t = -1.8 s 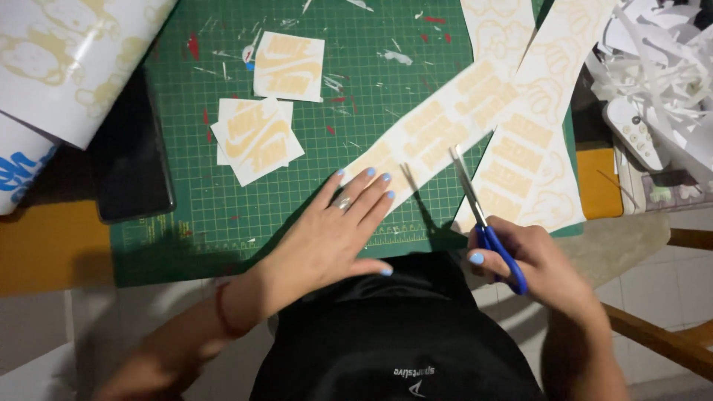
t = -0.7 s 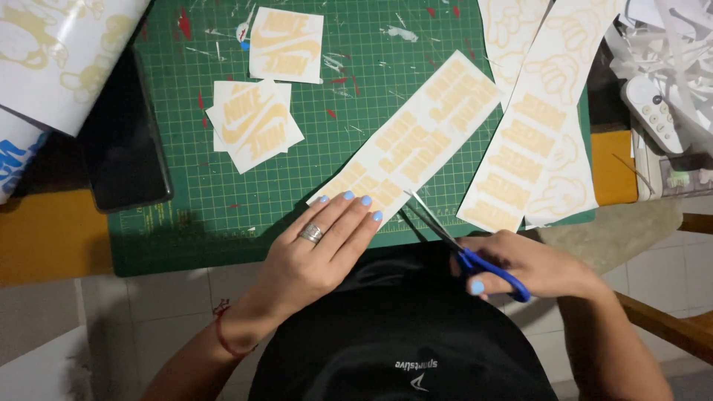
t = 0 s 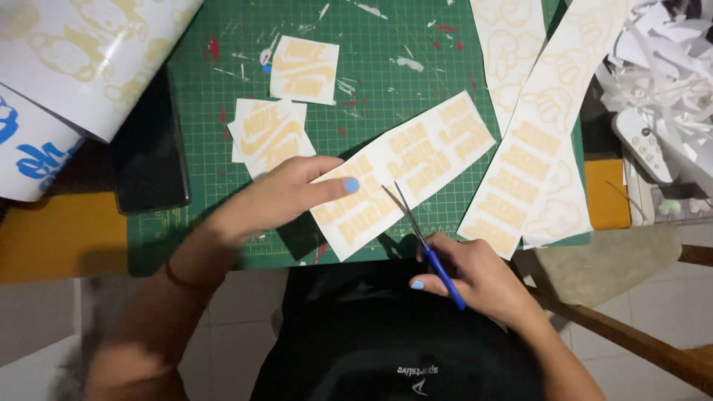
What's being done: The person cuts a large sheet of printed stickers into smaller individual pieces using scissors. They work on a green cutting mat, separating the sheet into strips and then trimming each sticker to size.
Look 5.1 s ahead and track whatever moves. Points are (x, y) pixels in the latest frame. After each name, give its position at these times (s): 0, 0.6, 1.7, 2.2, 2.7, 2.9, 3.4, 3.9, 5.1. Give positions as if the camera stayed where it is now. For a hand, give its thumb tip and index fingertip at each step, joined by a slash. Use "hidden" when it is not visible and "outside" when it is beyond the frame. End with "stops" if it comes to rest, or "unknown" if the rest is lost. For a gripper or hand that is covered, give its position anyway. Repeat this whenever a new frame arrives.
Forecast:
blue-handled scissors: (428, 250) (423, 243) (427, 241) (422, 243) (422, 236) (421, 235) (432, 227) (500, 222) (597, 178)
Grand Theft Auto sticker strip: (401, 173) (408, 164) (405, 164) (400, 183) (408, 187) (412, 189) (434, 157) (436, 162) (491, 153)
Grand Theft Auto sticker square: hidden hidden hidden hidden hidden hidden (294, 144) (275, 128) (275, 128)
left hand: (355, 186)/(367, 175) (350, 182)/(370, 183) (351, 185)/(374, 184) (364, 177)/(358, 200) (376, 185)/(360, 209) (374, 190)/(364, 211) (313, 109)/(313, 96) (408, 267)/(415, 195) (415, 274)/(412, 178)
right hand: (414, 285)/(423, 262) (405, 286)/(414, 255) (410, 278)/(421, 263) (407, 283)/(416, 263) (405, 273)/(417, 260) (404, 270)/(418, 259) (416, 262)/(419, 251) (475, 252)/(467, 239) (516, 190)/(544, 158)

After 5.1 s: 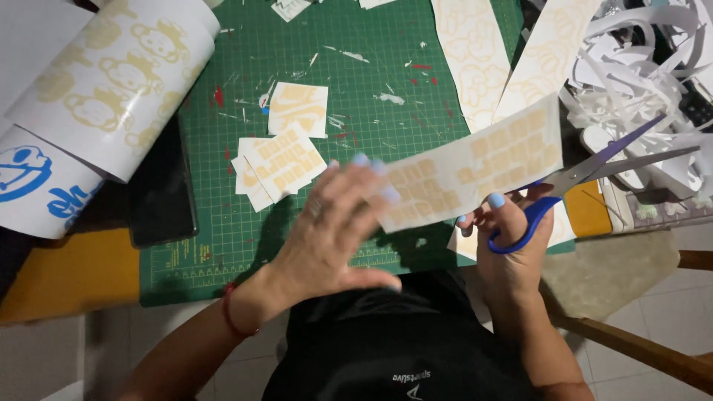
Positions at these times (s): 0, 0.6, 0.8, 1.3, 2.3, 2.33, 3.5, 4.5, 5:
blue-handled scissors: (563, 186) (441, 219) (413, 231) (423, 216) (428, 219) (428, 219) (432, 186) (424, 187) (442, 203)
Grand Theft Auto sticker strip: (468, 169) (409, 81) (398, 105) (409, 135) (412, 139) (412, 138) (369, 155) (345, 90) (371, 94)
left hand: (404, 281)/(393, 193) (362, 140)/(374, 149) (358, 144)/(367, 158) (358, 167)/(363, 187) (363, 173)/(369, 194) (363, 173)/(369, 194) (365, 175)/(369, 190) (321, 63)/(308, 54) (338, 61)/(339, 67)
right hand: (493, 201)/(516, 171) (411, 248)/(420, 214) (396, 272)/(400, 239) (398, 252)/(402, 218) (404, 252)/(413, 232) (404, 251)/(414, 232) (410, 207)/(415, 207) (421, 191)/(391, 176) (464, 196)/(402, 197)

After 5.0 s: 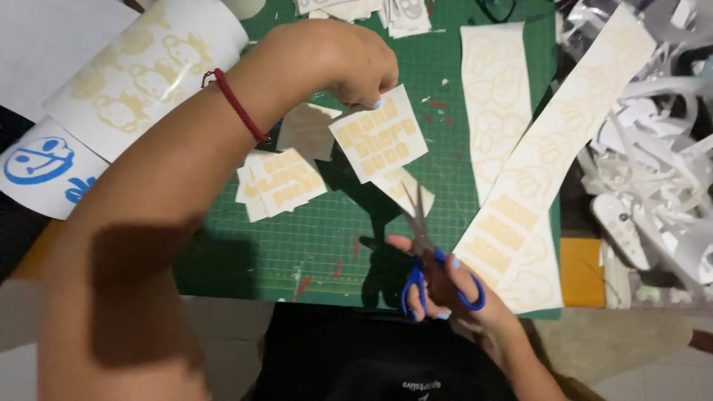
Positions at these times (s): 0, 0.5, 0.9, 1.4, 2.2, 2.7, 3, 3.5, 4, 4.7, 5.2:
blue-handled scissors: (428, 253) (433, 269) (447, 275) (486, 217) (476, 185) (456, 185) (456, 186) (450, 189) stops
Grand Theft Auto sticker strip: (379, 134) (396, 133) (397, 143) (388, 166) (389, 171) (375, 153) (372, 151) (372, 150) (375, 152) (371, 157) (379, 171)
left hand: (353, 95)/(354, 102) (390, 87)/(393, 103) (391, 99)/(387, 108) (399, 128)/(369, 123) (359, 168)/(377, 143) (345, 141)/(356, 127) (339, 137)/(352, 124) (338, 138)/(351, 127) (340, 140)/(353, 128) (339, 141)/(354, 128) (350, 154)/(365, 132)
right hand: (448, 254)/(392, 236) (449, 266)/(390, 268) (458, 284)/(404, 272) (427, 226)/(451, 204) (419, 189)/(452, 173) (410, 189)/(438, 175) (410, 192)/(436, 177) (408, 197)/(431, 180) (406, 197)/(429, 180) stops

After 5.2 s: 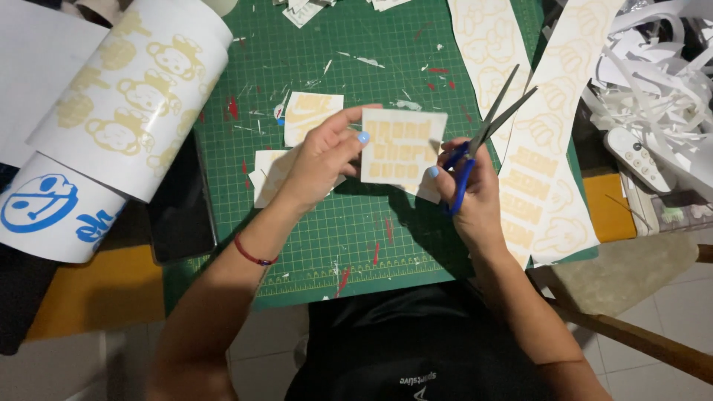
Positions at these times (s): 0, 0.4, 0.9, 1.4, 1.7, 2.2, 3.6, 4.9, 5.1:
blue-handled scissors: (474, 148) (477, 150) (480, 148) (486, 148) (488, 149) (608, 110) (517, 197) (541, 226) (532, 229)
Grand Theft Auto sticker strip: (401, 147) (406, 152) (408, 152) (406, 148) (405, 146) (501, 105) (399, 72) stops
Grand Theft Auto sticker square: (424, 185) (424, 185) (424, 185) (424, 185) (424, 185) (424, 185) (398, 224) (395, 72) (395, 74)
left hand: (368, 136)/(376, 111) (394, 168)/(398, 163) (392, 171)/(395, 165) (380, 171)/(394, 156) (371, 173)/(391, 154) (371, 138)/(381, 119) (375, 308)/(404, 245) (389, 96)/(405, 96) (395, 106)/(418, 88)
right hand: (431, 169)/(448, 147) (435, 168)/(452, 149) (437, 167)/(456, 148) (441, 166)/(462, 146) (441, 166)/(462, 146) (542, 139)/(564, 109) (483, 220)/(495, 185) (499, 244)/(515, 215) (492, 245)/(506, 217)

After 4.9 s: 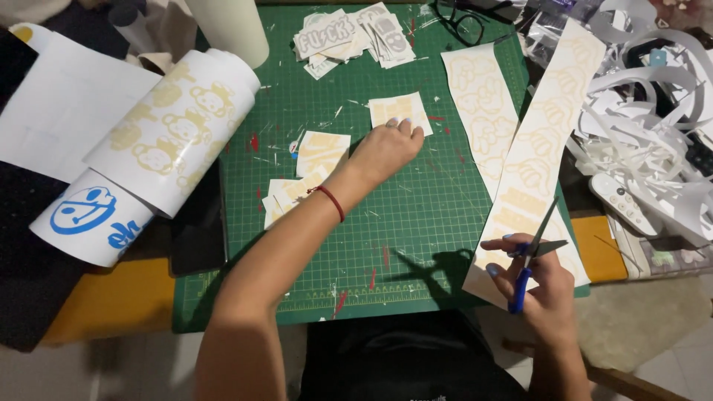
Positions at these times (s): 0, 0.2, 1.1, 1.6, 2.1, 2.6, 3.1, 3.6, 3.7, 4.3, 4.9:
blue-handled scissors: (528, 256) (519, 258) (513, 264) (507, 264) (498, 263) (466, 263) (404, 192) (392, 153) (392, 132) (408, 103) (467, 123)
Grand Theft Auto sticker square: (398, 117) (397, 120) (400, 123) (383, 117) stops
Nike logo sticker square: (323, 155) (323, 155) (323, 155) (323, 155) (323, 155) (323, 155) (323, 155) (323, 155) (319, 152) (349, 124) (388, 142)
left hand: (394, 137)/(407, 138) (399, 146)/(420, 131) (403, 136)/(407, 116) (409, 116)/(409, 77) (303, 156)/(315, 123) (316, 158)/(318, 124) (301, 168)/(308, 131) (301, 166)/(317, 123) (299, 164)/(317, 116) (337, 138)/(329, 110) (387, 194)/(386, 207)
right hand: (490, 273)/(504, 245) (484, 274)/(495, 247) (479, 282)/(490, 253) (473, 279)/(485, 254) (464, 281)/(475, 253) (445, 283)/(449, 249) (391, 196)/(410, 222) (380, 170)/(388, 179) (377, 154)/(381, 154) (374, 137)/(389, 107) (420, 154)/(440, 125)

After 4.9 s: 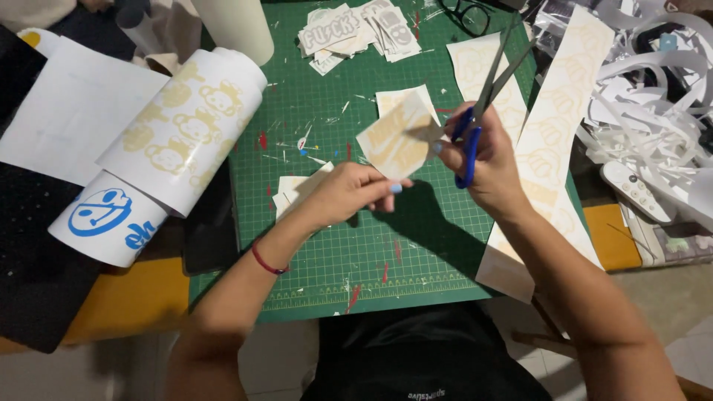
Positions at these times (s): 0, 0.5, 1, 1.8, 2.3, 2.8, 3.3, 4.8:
blue-handled scissors: (477, 115) (484, 152) (411, 225) (413, 216) (416, 215) (419, 210) (423, 207) (409, 218)
Nike logo sticker square: (399, 136) (395, 135) (390, 134) (396, 142) (394, 142) (406, 153) (414, 162) (388, 172)
left hand: (398, 188)/(397, 201) (374, 154)/(373, 173) (373, 152)/(374, 175) (380, 160)/(379, 185) (378, 159)/(378, 184) (387, 167)/(386, 191) (396, 175)/(392, 201) (375, 164)/(385, 153)
right hand: (430, 148)/(450, 117) (444, 184)/(466, 147) (394, 259)/(403, 235) (398, 246)/(403, 229) (398, 243)/(408, 233) (400, 239)/(409, 234) (402, 236)/(412, 230) (397, 245)/(401, 252)

